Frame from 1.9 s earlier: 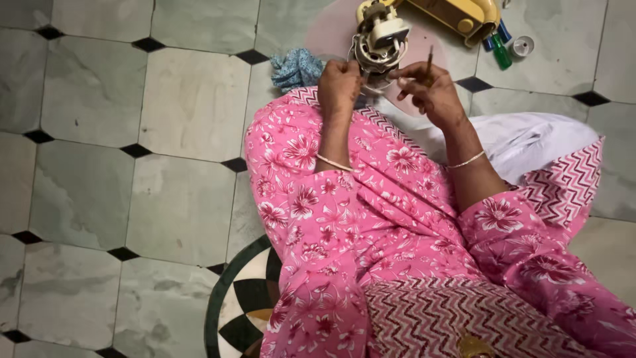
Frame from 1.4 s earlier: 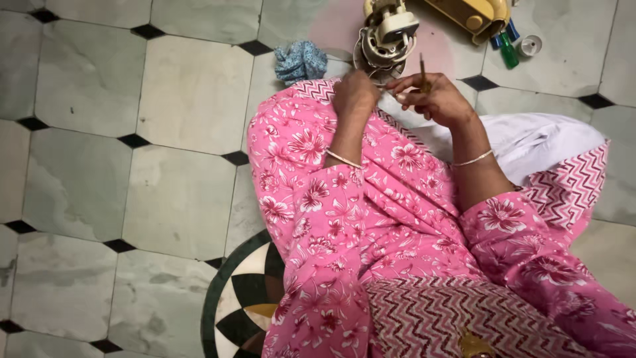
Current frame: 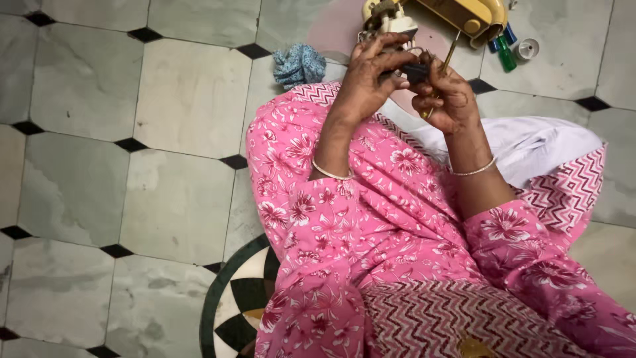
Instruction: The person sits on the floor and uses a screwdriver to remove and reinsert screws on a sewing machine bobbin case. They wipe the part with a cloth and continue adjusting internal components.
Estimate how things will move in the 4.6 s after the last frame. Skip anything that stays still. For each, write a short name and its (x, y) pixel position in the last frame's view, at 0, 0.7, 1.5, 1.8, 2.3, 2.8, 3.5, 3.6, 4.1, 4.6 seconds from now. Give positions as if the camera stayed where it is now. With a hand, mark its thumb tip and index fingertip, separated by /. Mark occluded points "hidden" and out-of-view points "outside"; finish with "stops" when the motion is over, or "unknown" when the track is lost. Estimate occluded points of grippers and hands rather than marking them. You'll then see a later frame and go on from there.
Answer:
yellow-handled screwdriver: (442, 72) (409, 83) (410, 75) (422, 71) (437, 68) (438, 66) (438, 67) (439, 67) (442, 66) (450, 65)
black wired capacitor: (414, 72) (368, 59) (374, 56) (371, 49) (368, 44) (372, 55) (378, 52) (375, 56) (390, 60) (392, 70)
left hand: (406, 85)/(414, 56) (378, 65)/(360, 48) (366, 70)/(373, 48) (371, 61)/(366, 43) (370, 48)/(364, 44) (376, 59)/(378, 61) (381, 53)/(384, 61) (381, 56)/(384, 62) (409, 67)/(379, 36) (407, 78)/(383, 47)
right hand: (439, 65)/(426, 58) (390, 85)/(390, 73) (392, 84)/(390, 79) (405, 74)/(404, 72) (423, 59)/(420, 58) (422, 62)/(419, 60) (420, 62)/(420, 60) (420, 63)/(419, 61) (428, 60)/(426, 54) (437, 61)/(436, 56)

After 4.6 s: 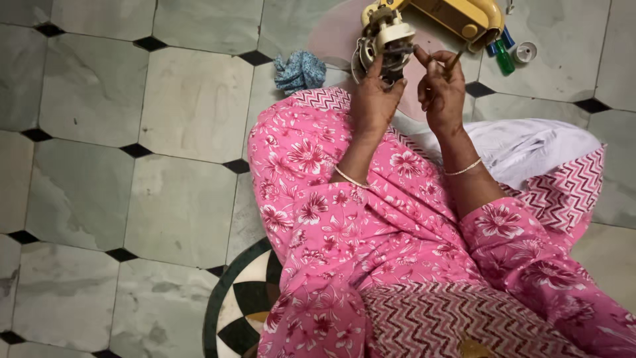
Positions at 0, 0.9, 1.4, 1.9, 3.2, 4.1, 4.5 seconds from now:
yellow-handled screwdriver: (448, 68) (454, 77) (481, 74) (410, 108) (452, 81) (443, 70) (439, 72)
small black block: hidden (411, 124) (411, 124) (409, 125) (427, 78) stops
left hand: (406, 81)/(383, 51) (401, 91)/(393, 83) (385, 99)/(380, 97) (384, 101)/(377, 101) (384, 72)/(379, 60) (411, 45)/(417, 51) (415, 47)/(411, 54)
right hand: (435, 64)/(434, 59) (444, 86)/(444, 83) (463, 82)/(473, 80) (405, 125)/(420, 118) (444, 69)/(445, 61) (440, 70)/(433, 63) (435, 73)/(428, 66)

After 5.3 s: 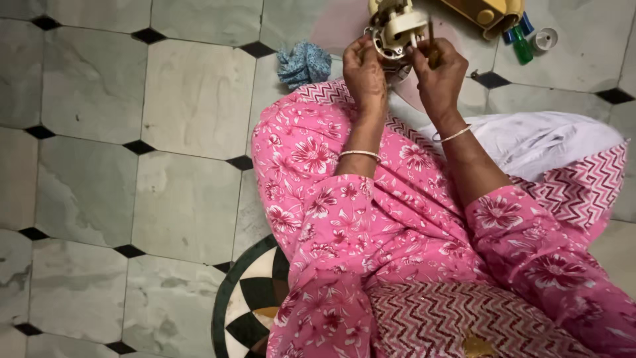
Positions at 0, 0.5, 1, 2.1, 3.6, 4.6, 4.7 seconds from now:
yellow-handled screwdriver: (432, 48) (425, 52) (428, 54) (421, 63) (442, 49) (444, 42) (450, 41)
left hand: (369, 40)/(367, 36) (377, 56)/(371, 13) (375, 58)/(352, 25) (381, 58)/(351, 32) (381, 57)/(357, 29) (386, 54)/(358, 29) (387, 54)/(358, 30)

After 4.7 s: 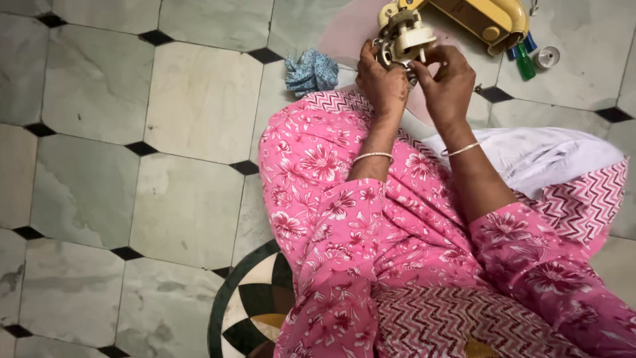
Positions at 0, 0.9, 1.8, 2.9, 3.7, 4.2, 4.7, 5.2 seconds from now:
yellow-handled screwdriver: (459, 54) (525, 46) (451, 68) (474, 75) (450, 77) (443, 82) hidden hidden
blue patterned cloth: (311, 73) (311, 73) (311, 73) (407, 65) (404, 82) (401, 78) (442, 76) (424, 80)
left hand: (395, 65)/(368, 41) (394, 60)/(366, 42) (374, 67)/(348, 43) (403, 79)/(397, 69) (406, 87)/(405, 74) (403, 98)/(393, 73) (434, 98)/(429, 74) (425, 95)/(414, 79)
right hand: (418, 61)/(430, 56) (485, 47)/(480, 47) (434, 62)/(433, 62) (503, 44)/(477, 25) (424, 87)/(423, 79) (415, 95)/(417, 73) (451, 64)/(464, 61) (423, 70)/(437, 62)

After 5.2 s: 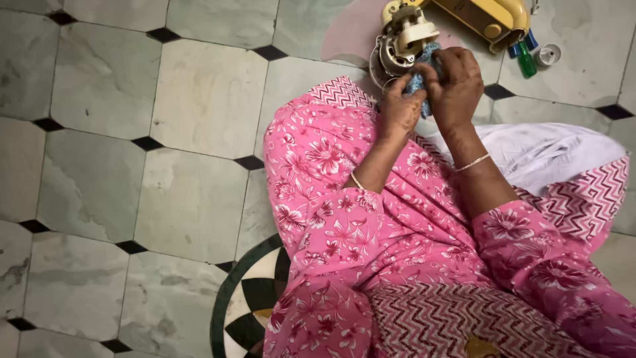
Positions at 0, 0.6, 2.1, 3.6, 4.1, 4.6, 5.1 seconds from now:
yellow-handled screwdriver: hidden (444, 50) hidden hidden (438, 57) (443, 66) (447, 74)
left hand: (424, 90)/(413, 75) (422, 87)/(411, 73) (413, 94)/(399, 72) (426, 98)/(411, 83) (419, 93)/(407, 77) (418, 85)/(408, 74) (436, 77)/(416, 62)
right hand: (422, 65)/(436, 56) (425, 54)/(428, 57) (417, 65)/(432, 54) (429, 64)/(439, 55) (419, 64)/(433, 49) (423, 58)/(432, 58) (442, 57)/(436, 65)

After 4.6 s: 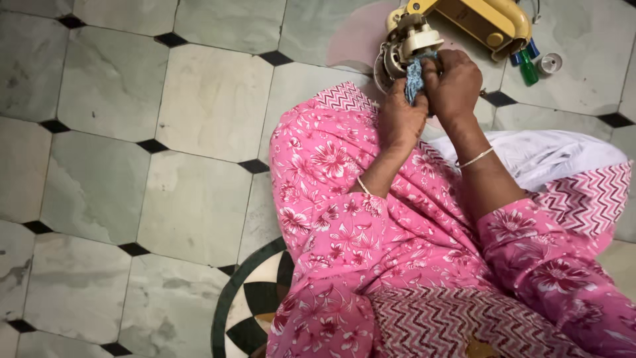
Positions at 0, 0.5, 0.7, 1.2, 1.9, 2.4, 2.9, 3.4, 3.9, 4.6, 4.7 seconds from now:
yellow-handled screwdriver: (447, 72) (451, 80) (453, 80) (462, 67) (455, 67) (450, 80) (435, 66) (437, 70) (447, 65) (453, 48) (453, 46)
blue patterned cloth: (417, 77) (431, 76) (435, 78) (426, 79) (426, 84) (393, 80) (400, 86) (401, 85) (391, 74) (347, 34) (337, 38)
left hand: (422, 90)/(413, 79) (440, 82)/(420, 68) (441, 83)/(424, 71) (432, 101)/(415, 64) (431, 98)/(412, 82) (397, 87)/(377, 64) (401, 97)/(388, 80) (401, 96)/(391, 77) (394, 83)/(376, 60) (369, 39)/(359, 24) (374, 31)/(368, 18)
right hand: (427, 64)/(436, 64) (446, 63)/(440, 71) (450, 62)/(441, 70) (435, 62)/(435, 68) (430, 69)/(433, 67) (439, 86)/(441, 72) (428, 80)/(429, 64) (428, 76)/(432, 63) (450, 71)/(445, 62) (465, 51)/(475, 44) (466, 50)/(472, 42)

